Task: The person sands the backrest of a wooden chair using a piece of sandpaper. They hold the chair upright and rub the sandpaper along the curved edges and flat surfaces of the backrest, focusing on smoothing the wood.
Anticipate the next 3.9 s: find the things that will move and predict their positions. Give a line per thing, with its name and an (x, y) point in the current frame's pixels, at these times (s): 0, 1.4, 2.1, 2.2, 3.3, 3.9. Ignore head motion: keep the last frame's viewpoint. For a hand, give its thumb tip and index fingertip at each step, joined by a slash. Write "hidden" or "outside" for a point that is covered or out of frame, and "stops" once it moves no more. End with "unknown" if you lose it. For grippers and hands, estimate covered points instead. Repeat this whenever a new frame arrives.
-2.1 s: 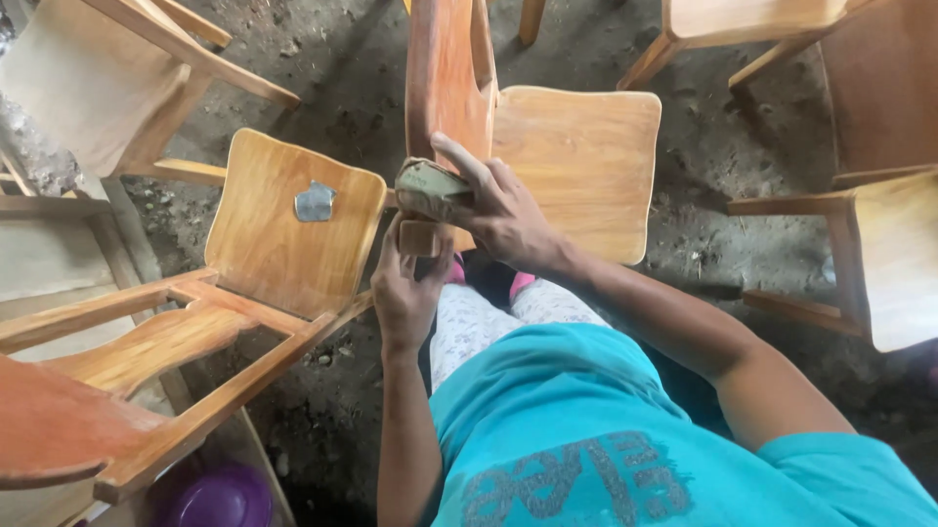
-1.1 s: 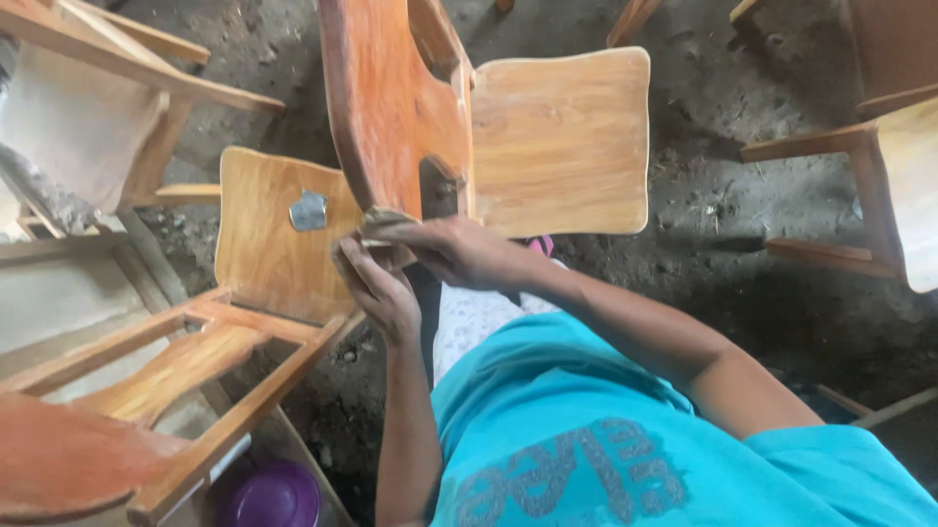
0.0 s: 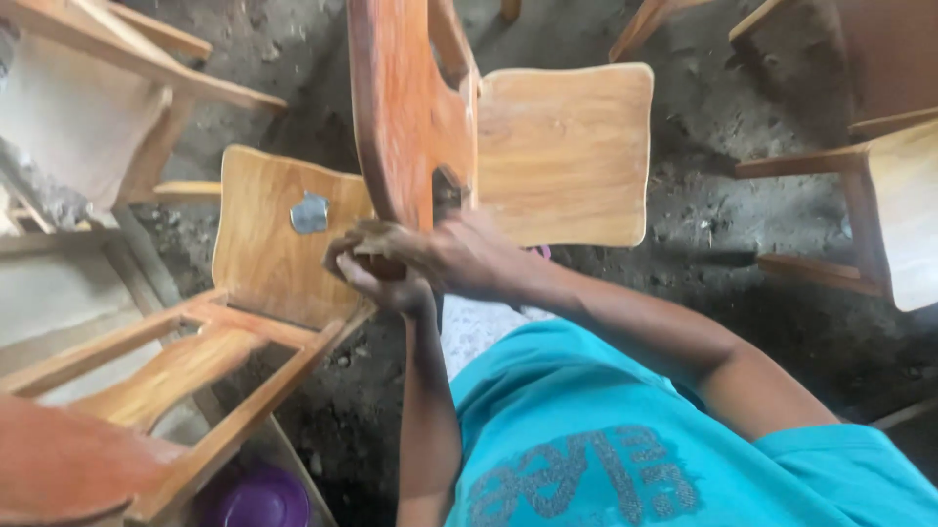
folded piece of sandpaper: (375, 240) outside outside outside outside outside
left hand: (337, 262)/(346, 238) (365, 235)/(372, 215) (391, 83)/(337, 13) (391, 79)/(338, 13) (396, 89)/(334, 39) (396, 94)/(342, 47)
right hand: (409, 245)/(411, 246) (494, 44)/(476, 17) outside outside outside outside

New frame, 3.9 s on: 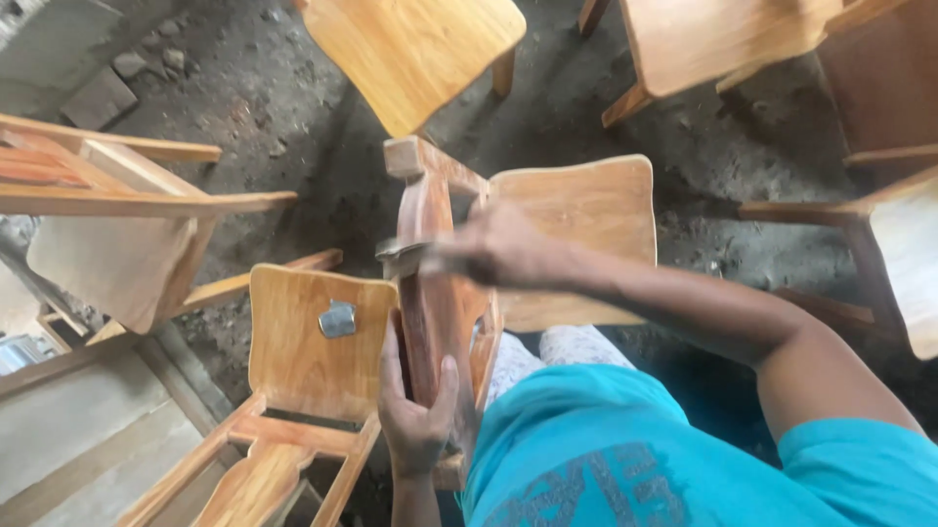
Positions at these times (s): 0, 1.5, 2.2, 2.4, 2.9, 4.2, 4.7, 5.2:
folded piece of sandpaper: (403, 256) (410, 166) (380, 175) (456, 154) (416, 161) (409, 156) (459, 135) (408, 152)
left hand: (448, 362)/(392, 317) (382, 131)/(414, 114) (381, 123)/(389, 157) (405, 130)/(385, 121) (377, 134)/(387, 130) (409, 127)/(381, 123) (405, 132)/(402, 145) (399, 125)/(384, 125)
right hand: (433, 273)/(404, 246) (423, 175)/(458, 170) (404, 177)/(442, 166) (465, 166)/(505, 157) (427, 175)/(452, 160) (418, 169)/(452, 164) (466, 149)/(472, 169) (419, 163)/(445, 165)

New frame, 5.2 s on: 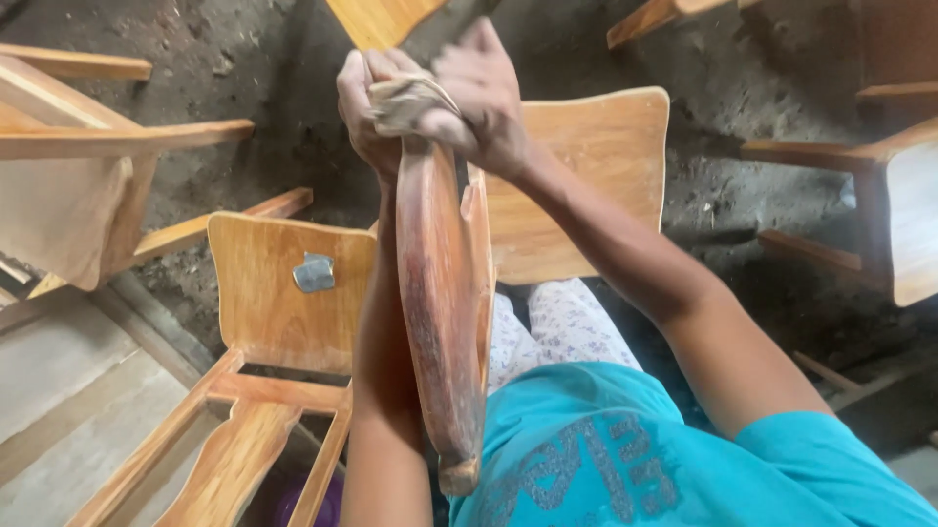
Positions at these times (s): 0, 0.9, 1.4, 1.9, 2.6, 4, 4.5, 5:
folded piece of sandpaper: (409, 104) (316, 136) (450, 120) (431, 58) (394, 124) (478, 63) (377, 132) (474, 52)
left hand: (388, 55)/(368, 57) (419, 78)/(385, 86) (436, 71)/(403, 87) (438, 68)/(408, 87) (392, 74)/(411, 100) (428, 71)/(413, 91) (399, 78)/(422, 86) (418, 69)/(410, 94)
right hand: (427, 124)/(457, 121) (350, 136)/(394, 116) (453, 132)/(520, 112) (475, 89)/(489, 69) (390, 146)/(438, 116) (491, 70)/(549, 81) (368, 92)/(410, 85) (487, 47)/(538, 86)

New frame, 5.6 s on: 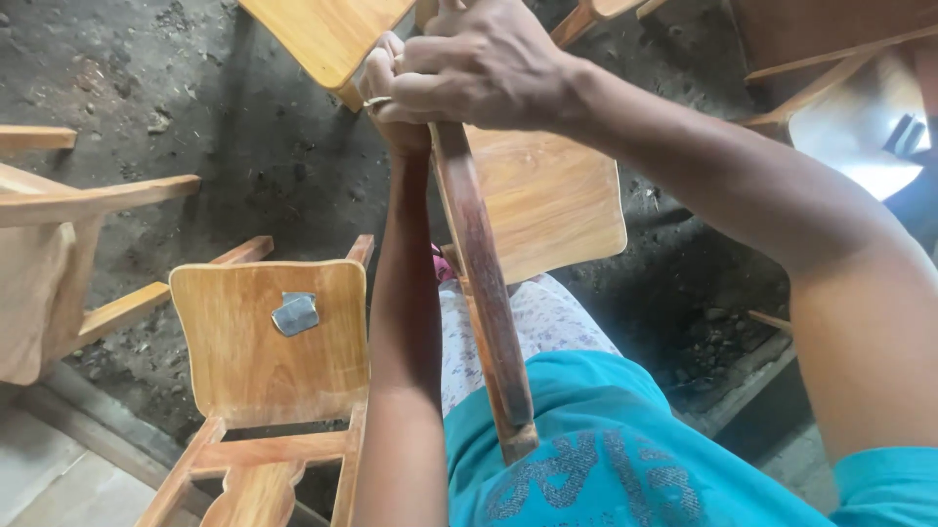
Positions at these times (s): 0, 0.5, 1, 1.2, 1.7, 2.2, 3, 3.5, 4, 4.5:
folded piece of sandpaper: (381, 102) (385, 97) (509, 50) (446, 103) (442, 118) (450, 140) (450, 153) (452, 153) (461, 113) (475, 154)
left hand: (398, 56)/(404, 84) (405, 56)/(404, 75) (387, 54)/(400, 50) (435, 143)/(406, 83) (419, 126)/(429, 108) (420, 155)/(429, 133) (432, 154)/(438, 132) (431, 147)/(432, 125) (484, 240)/(417, 159) (525, 292)/(444, 226)
right hand: (394, 111)/(421, 94) (388, 95)/(422, 84) (511, 61)/(547, 51) (494, 118)/(466, 88) (471, 116)/(451, 105) (479, 148)/(451, 131) (478, 163)/(456, 142) (479, 161)/(459, 144) (495, 133)/(463, 92) (505, 174)/(468, 140)

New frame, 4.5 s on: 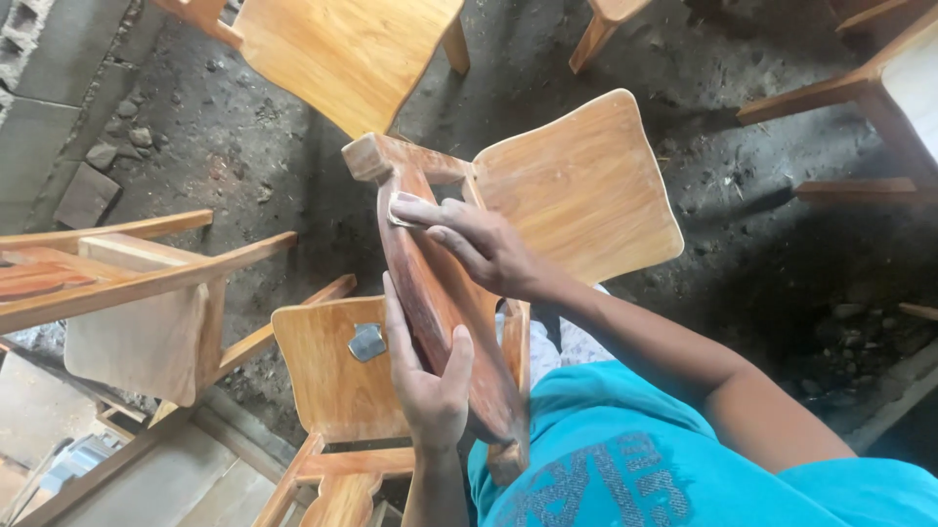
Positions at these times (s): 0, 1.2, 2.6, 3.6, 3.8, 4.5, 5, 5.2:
folded piece of sandpaper: (406, 209) (398, 184) (407, 202) (402, 224) (393, 200) (386, 199) (379, 177) (381, 183)
left hand: (458, 323)/(386, 273) (461, 325)/(383, 270) (458, 322)/(386, 274) (474, 328)/(399, 278) (494, 367)/(413, 317) (491, 381)/(424, 335) stops
right hand: (434, 222)/(400, 198) (427, 205)/(397, 181) (428, 206)/(397, 191) (435, 247)/(411, 238) (406, 209)/(392, 200) (401, 194)/(382, 195) (400, 184)/(387, 181) (407, 180)/(385, 177)

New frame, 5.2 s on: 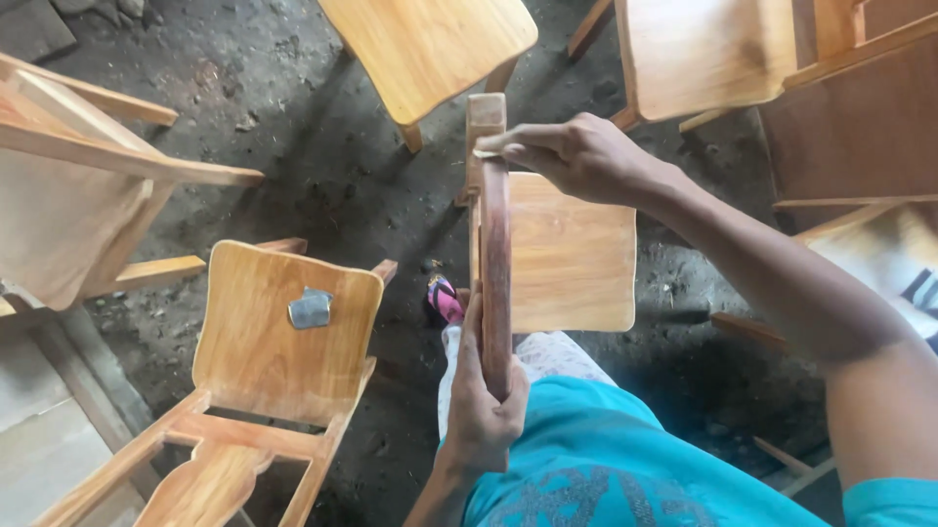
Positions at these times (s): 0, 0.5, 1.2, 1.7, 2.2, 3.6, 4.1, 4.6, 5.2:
folded piece of sandpaper: (490, 148) (471, 146) (549, 130) (473, 147) (508, 150) (506, 144) (487, 144) (510, 141) (528, 122)
right hand: (519, 155)/(492, 145) (494, 149)/(470, 140) (579, 130)/(546, 135) (500, 149)/(473, 146) (541, 150)/(516, 150) (524, 145)/(503, 144) (513, 142)/(495, 139) (523, 139)/(502, 142) (547, 131)/(559, 121)

